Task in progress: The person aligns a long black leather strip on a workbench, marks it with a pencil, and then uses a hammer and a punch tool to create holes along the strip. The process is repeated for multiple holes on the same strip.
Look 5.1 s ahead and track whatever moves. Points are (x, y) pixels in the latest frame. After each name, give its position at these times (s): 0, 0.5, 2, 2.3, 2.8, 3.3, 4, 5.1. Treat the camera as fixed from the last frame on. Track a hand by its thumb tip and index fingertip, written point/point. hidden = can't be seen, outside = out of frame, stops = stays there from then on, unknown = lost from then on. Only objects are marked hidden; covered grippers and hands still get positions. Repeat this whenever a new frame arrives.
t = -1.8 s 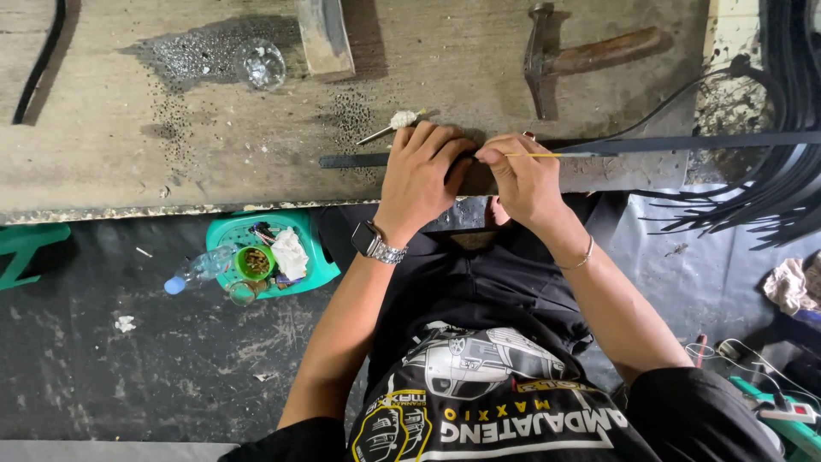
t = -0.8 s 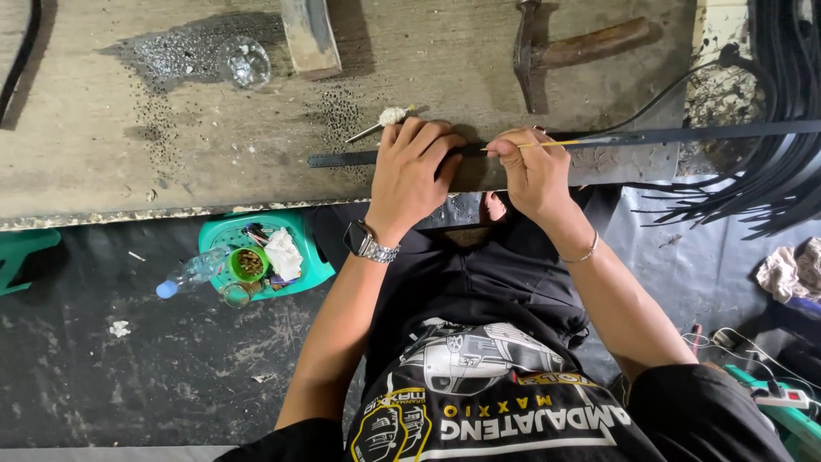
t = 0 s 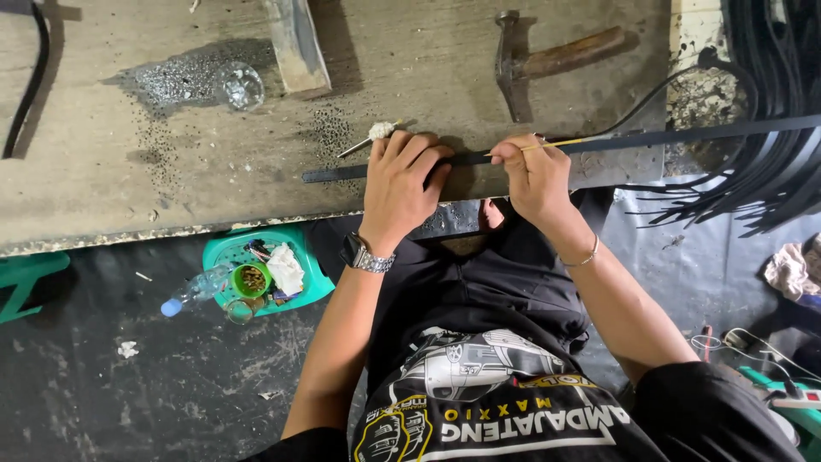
thin yellow marking pen: (549, 145) (532, 160) (567, 153) (538, 160) (618, 136) (591, 141) (591, 154) (610, 141)
black leather strip with holes: (470, 158) (468, 158) (495, 157) (494, 157) (512, 154) (508, 155) (513, 155) (525, 154)
left hand: (447, 164)/(447, 158) (449, 162)/(449, 154) (498, 159)/(497, 151) (497, 159)/(496, 152) (497, 160)/(499, 153) (501, 158)/(501, 149) (516, 157)/(514, 150) (521, 158)/(527, 146)
right hand: (505, 145)/(496, 157) (488, 152)/(491, 163) (521, 148)/(512, 158) (507, 151)/(508, 160) (580, 129)/(555, 145) (546, 140)/(531, 152) (538, 147)/(532, 158) (565, 138)/(550, 151)

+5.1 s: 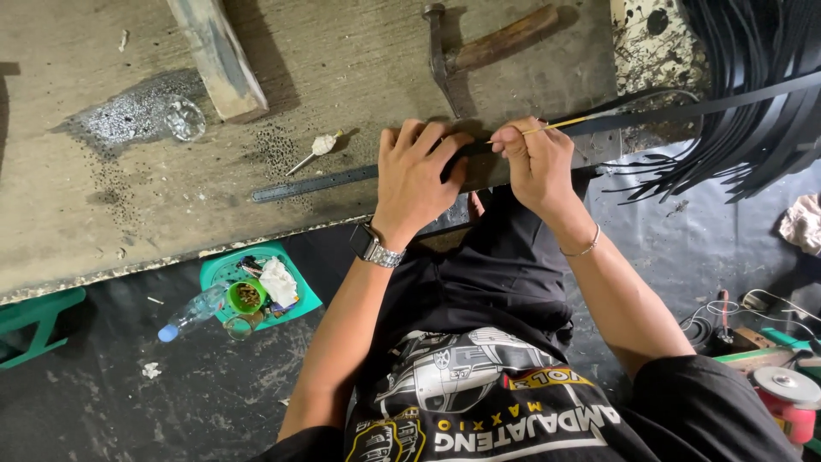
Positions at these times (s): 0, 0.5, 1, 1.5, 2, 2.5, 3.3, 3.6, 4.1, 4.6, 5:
thin yellow marking pen: (552, 126) (559, 135) (537, 143) (626, 113) (465, 82) (371, 107) stops
black leather strip with holes: (470, 149) (473, 146) (472, 148) (490, 144) (476, 147) (458, 151) (454, 102) (457, 93) (478, 115) (417, 140) (368, 157)
left hand: (467, 153)/(469, 140) (478, 150)/(474, 145) (477, 150)/(474, 145) (475, 150)/(475, 146) (474, 155)/(469, 146) (467, 154)/(462, 146) (420, 120)/(418, 110) (421, 122)/(417, 111) (469, 117)/(472, 99) (401, 141)/(399, 135) (351, 164)/(335, 144)
right hand: (508, 128)/(498, 141) (511, 134)/(501, 147) (491, 139)/(494, 151) (588, 104)/(551, 120) (480, 113)/(491, 123) (455, 103)/(448, 94) (516, 74)/(493, 70) (500, 90)/(488, 79) (505, 101)/(490, 87) (435, 144)/(426, 114) (396, 156)/(401, 139)

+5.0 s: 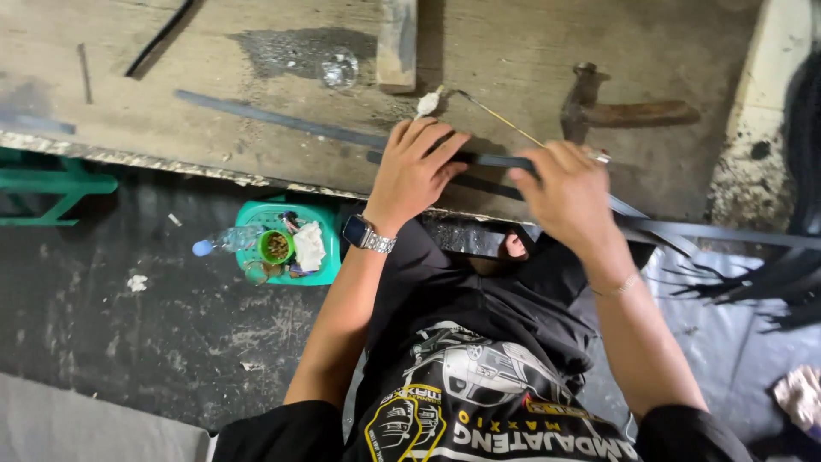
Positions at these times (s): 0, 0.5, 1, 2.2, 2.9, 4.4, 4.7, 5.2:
black leather strip with holes: (488, 160) (474, 155) (354, 136) (304, 118) (377, 133) (408, 135) stops
plain black leather strip: (693, 230) (693, 230) (693, 230) (693, 230) (693, 230) (612, 111) (534, 55) (524, 69)
left hand: (470, 160)/(466, 139) (450, 156)/(457, 145) (440, 158)/(447, 145) (455, 149)/(449, 154) (473, 155)/(479, 145) (540, 189)/(534, 182) (518, 175)/(512, 174) (510, 170)/(506, 167)
right hand: (511, 169)/(521, 157) (492, 165)/(502, 157) (487, 173)/(499, 164) (480, 164)/(488, 161) (615, 177)/(611, 167) (573, 158)/(552, 151) (530, 108)/(520, 128) (517, 117)/(530, 73)

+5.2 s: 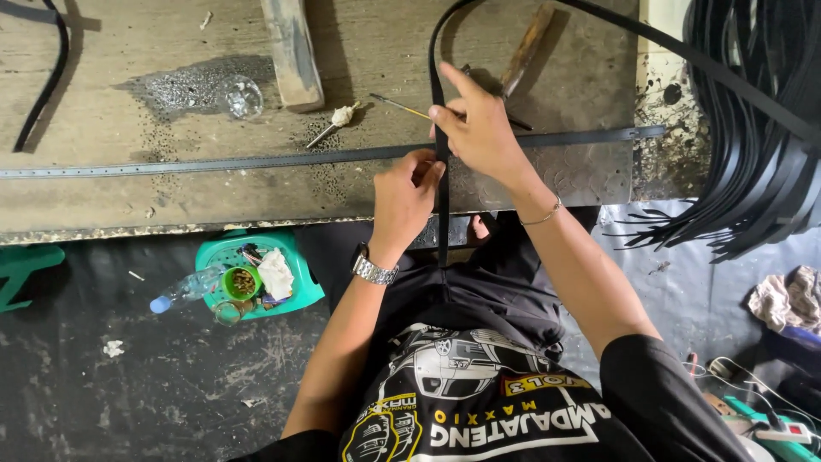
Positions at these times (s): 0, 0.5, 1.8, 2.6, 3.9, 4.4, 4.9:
metal punch with white wrapped grip: (336, 122) (336, 122) (354, 121) (396, 140) (420, 147) (431, 145) (438, 153)
plain black leather strip: (435, 58) (436, 81) (437, 102) stops
left hand: (442, 164)/(438, 161) (443, 170)/(429, 146) (357, 124)/(348, 110) (403, 149)/(395, 129) (420, 153)/(422, 130) (428, 148)/(434, 132) (429, 157)/(444, 142)
right hand: (434, 110)/(438, 63) (454, 132)/(436, 115) (435, 209)/(438, 151) (437, 195)/(441, 148) (442, 192)/(446, 156) (445, 191)/(447, 152) (446, 188)/(452, 158)

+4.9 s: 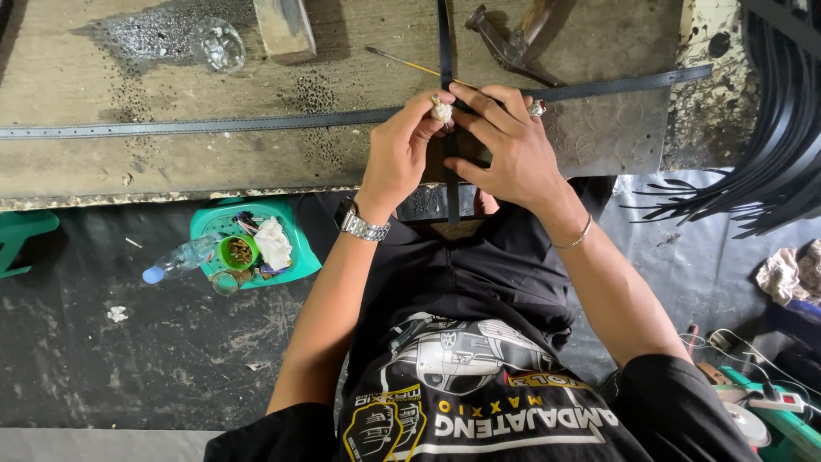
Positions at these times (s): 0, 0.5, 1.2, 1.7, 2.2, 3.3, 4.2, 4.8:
wooden-handled hammer: (526, 28) (526, 28) (526, 28) (526, 28) (551, 49) (570, 32) stops
metal punch with white wrapped grip: (443, 114) (440, 107) (445, 111) (451, 126) (456, 127) (457, 129) (413, 100) (431, 101)
left hand: (433, 119)/(451, 101) (428, 114)/(444, 91) (434, 117)/(450, 93) (444, 132)/(459, 115) (438, 134)/(462, 120) (447, 137)/(464, 123) (422, 105)/(421, 91) (437, 108)/(438, 92)
right hand: (451, 156)/(458, 120) (450, 157)/(453, 117) (451, 156)/(458, 120) (551, 41)/(528, 8) (539, 66)/(552, 40) (563, 46)/(580, 12) (439, 166)/(450, 112) (445, 150)/(452, 108)

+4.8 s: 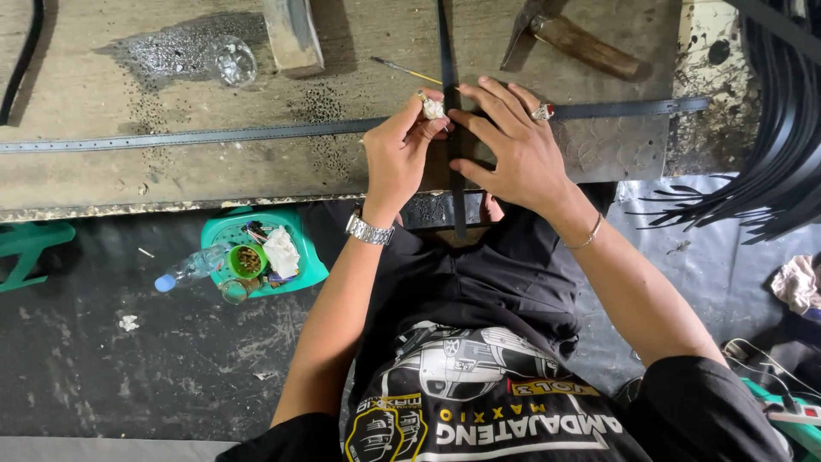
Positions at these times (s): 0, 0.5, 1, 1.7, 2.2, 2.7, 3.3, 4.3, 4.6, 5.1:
wooden-handled hammer: (568, 37) (568, 37) (568, 37) (568, 37) (561, 59) (515, 145) (559, 34) (566, 43) stops
metal punch with white wrapped grip: (435, 110) (439, 113) (439, 112) (455, 128) (456, 128) (455, 133) (457, 128) (422, 105) (436, 111) (441, 111)
left hand: (441, 117)/(442, 102) (439, 121)/(442, 97) (438, 119)/(441, 97) (439, 133)/(463, 116) (446, 133)/(461, 114) (461, 134)/(468, 113) (460, 139)/(466, 121) (427, 109)/(428, 97) (441, 119)/(442, 108) (443, 120)/(445, 98)
right hand: (450, 157)/(456, 117) (449, 157)/(458, 118) (451, 157)/(458, 117) (486, 128)/(487, 89) (549, 79)/(569, 77) (522, 170)/(546, 151) (540, 73)/(566, 32) (449, 157)/(458, 117) stops

